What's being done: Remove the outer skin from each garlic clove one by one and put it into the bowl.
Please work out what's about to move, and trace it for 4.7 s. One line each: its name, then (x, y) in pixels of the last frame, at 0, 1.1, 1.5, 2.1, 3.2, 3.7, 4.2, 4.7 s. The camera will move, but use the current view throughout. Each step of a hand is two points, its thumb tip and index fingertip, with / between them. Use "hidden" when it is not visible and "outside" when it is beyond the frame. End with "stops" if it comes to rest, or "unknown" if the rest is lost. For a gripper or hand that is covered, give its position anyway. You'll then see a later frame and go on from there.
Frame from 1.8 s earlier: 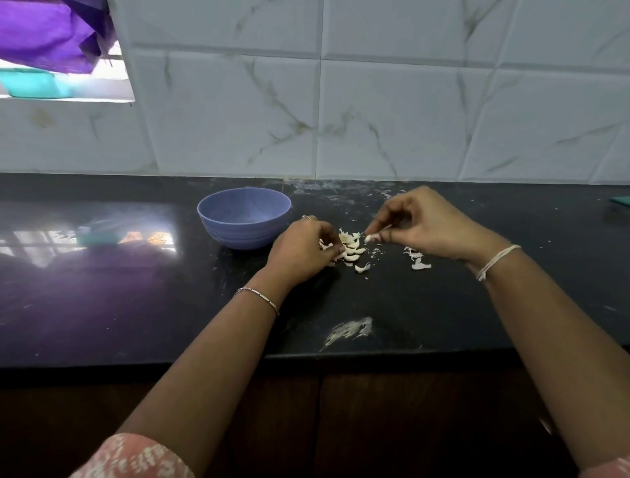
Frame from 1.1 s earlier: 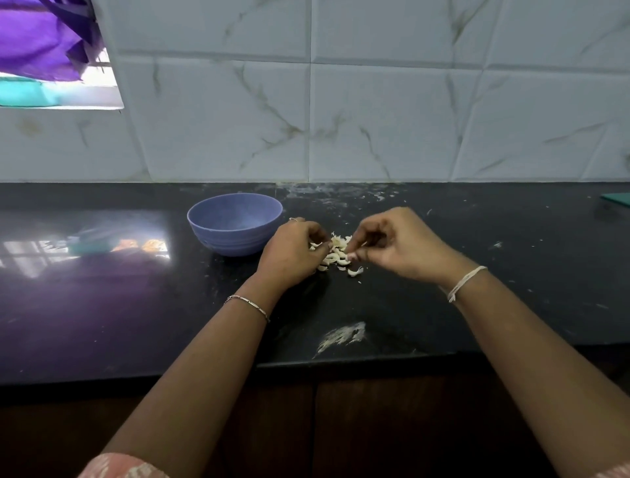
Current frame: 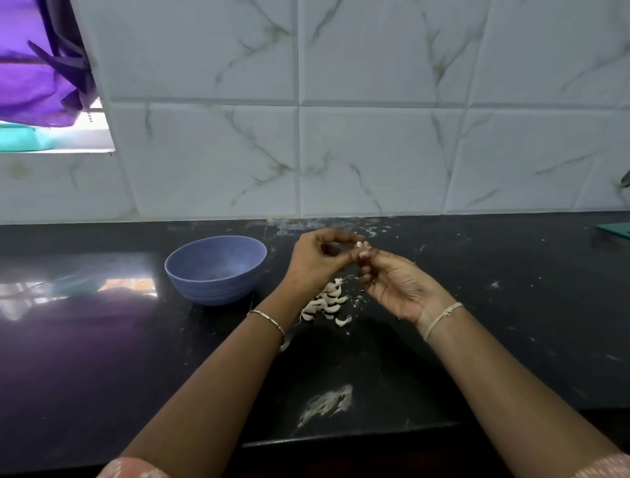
small white garlic clove: (362, 245) (356, 257) (356, 257) (358, 260) (360, 265) (360, 267) (362, 258) (366, 264)
left hand: (365, 250)/(364, 239) (352, 263)/(354, 253) (353, 263)/(355, 254) (358, 262)/(358, 256) (360, 268)/(357, 265) (362, 270)/(361, 266) (362, 259)/(366, 254) (363, 263)/(357, 262)
right hand: (357, 251)/(353, 249) (358, 260)/(358, 260) (359, 259)/(357, 261) (362, 258)/(361, 265) (365, 267)/(361, 266) (359, 273)/(364, 282) (370, 265)/(367, 271) (368, 270)/(372, 259)

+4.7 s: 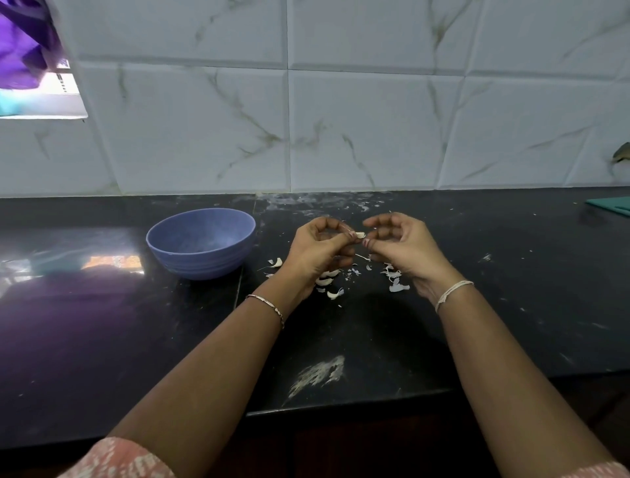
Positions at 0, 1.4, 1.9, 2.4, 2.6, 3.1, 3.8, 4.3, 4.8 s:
left hand: (356, 235)/(350, 234) (357, 238)/(358, 235) (353, 236)/(354, 230) (358, 234)/(357, 233) (356, 231)/(354, 230) (359, 233)/(360, 229) (356, 231)/(360, 224) (354, 234)/(357, 229) (358, 234)/(368, 227)
right hand: (361, 242)/(366, 230) (358, 236)/(362, 234) (357, 233)/(359, 233) (359, 232)/(362, 230) (359, 229)/(361, 229) (360, 231)/(361, 231) (355, 232)/(357, 237) (358, 232)/(359, 234) (361, 234)/(363, 238)

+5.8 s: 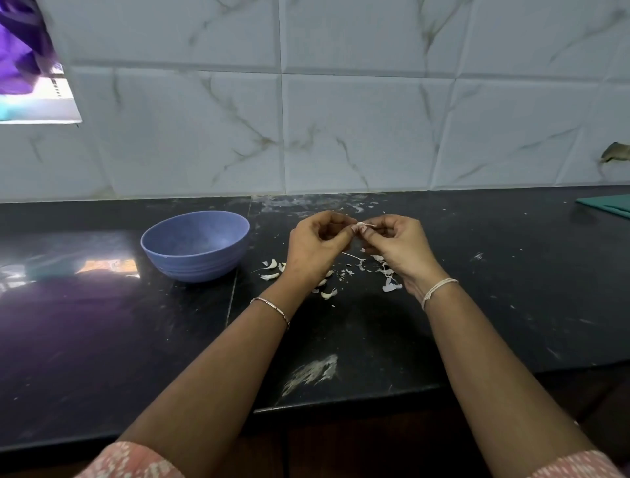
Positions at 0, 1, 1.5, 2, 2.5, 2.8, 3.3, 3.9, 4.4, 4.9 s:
left hand: (356, 229)/(356, 225) (353, 238)/(355, 233) (355, 234)/(356, 229) (351, 231)/(353, 238) (349, 236)/(351, 236) (354, 239)/(352, 238) (353, 236)/(357, 233) (355, 232)/(359, 235) (351, 226)/(352, 226) (346, 222)/(345, 227)
right hand: (359, 226)/(357, 228) (354, 237)/(359, 232) (355, 233)/(362, 231) (374, 237)/(369, 234) (358, 227)/(355, 231) (362, 231)/(355, 232) (366, 228)/(361, 229) (359, 232)/(358, 233) (360, 231)/(358, 233) (374, 235)/(378, 247)

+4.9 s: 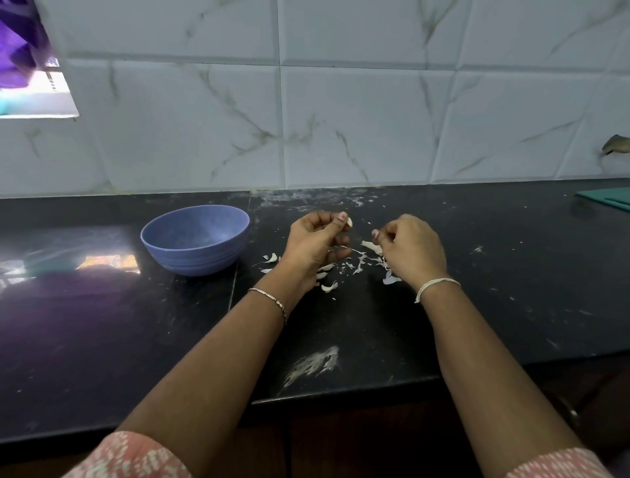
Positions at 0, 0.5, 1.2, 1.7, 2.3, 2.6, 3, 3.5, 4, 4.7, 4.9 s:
left hand: (346, 215)/(345, 220) (354, 228)/(354, 232) (354, 226)/(356, 229) (351, 230)/(357, 228) (350, 231)/(353, 228) (352, 233)/(354, 227) (356, 231)/(357, 226) (352, 225)/(351, 221) (351, 228)/(347, 220) (350, 232)/(352, 226) (350, 234)/(352, 228)
right hand: (374, 228)/(378, 240) (355, 234)/(358, 236) (352, 229)/(357, 236) (353, 230)/(356, 235) (355, 232)/(357, 231) (355, 230)/(356, 231) (354, 228)/(359, 226) (367, 233)/(376, 233) (352, 227)/(354, 227) stops

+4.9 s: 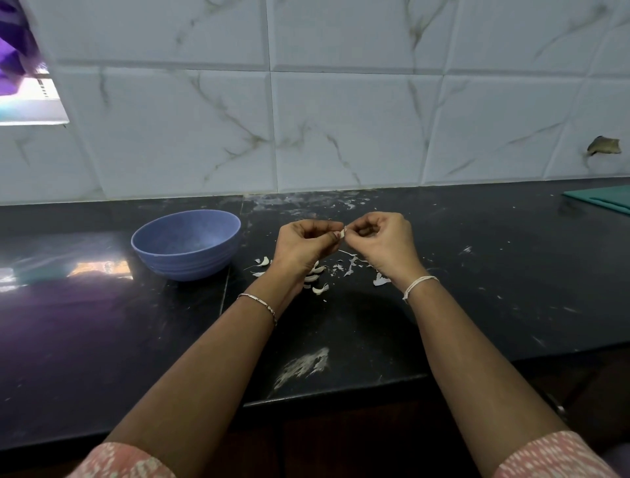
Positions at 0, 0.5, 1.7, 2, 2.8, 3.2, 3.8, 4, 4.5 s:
small white garlic clove: (342, 234) (345, 229) (266, 201) hidden hidden hidden hidden hidden hidden
small white garlic clove: hidden hidden (282, 288) (282, 288) (287, 289) (292, 262) (316, 232) (326, 240) (329, 253)
left hand: (340, 237)/(342, 231) (343, 233)/(345, 230) (266, 204)/(257, 206) (200, 227)/(196, 227) (282, 291)/(284, 281) (288, 260)/(283, 264) (303, 263)/(301, 258) (326, 289)/(322, 278) (289, 247)/(285, 243)
right hand: (344, 232)/(346, 233) (344, 231)/(350, 230) (352, 239)/(354, 238) (331, 237)/(328, 235) (296, 293)/(288, 288) (297, 271)/(289, 255) (315, 233)/(311, 228) (327, 244)/(319, 240) (335, 254)/(330, 248)

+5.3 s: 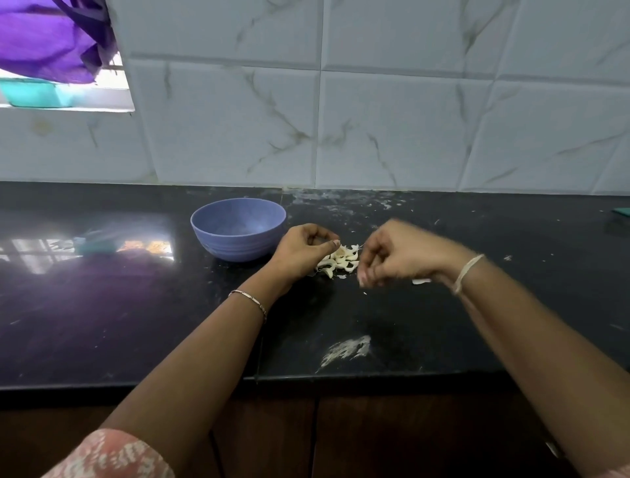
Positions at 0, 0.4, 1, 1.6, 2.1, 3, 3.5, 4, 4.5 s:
small white garlic clove: (363, 285) (382, 239) (379, 268) (383, 269) (377, 268) (383, 287) (395, 219) (397, 216) (396, 222)
left hand: (339, 242)/(337, 241) (362, 240)/(373, 217) (366, 238)/(371, 230) (371, 242)/(368, 233) (361, 251)/(358, 238) (358, 234)/(355, 224) (389, 229)/(397, 213) (396, 219)/(397, 215) (393, 229)/(391, 225)
right hand: (362, 282)/(361, 281) (380, 247)/(377, 241) (377, 270)/(376, 265) (382, 265)/(385, 265) (383, 269)/(371, 266) (389, 285)/(383, 287) (395, 223)/(392, 226) (393, 224)/(390, 227) (392, 218)/(396, 224)

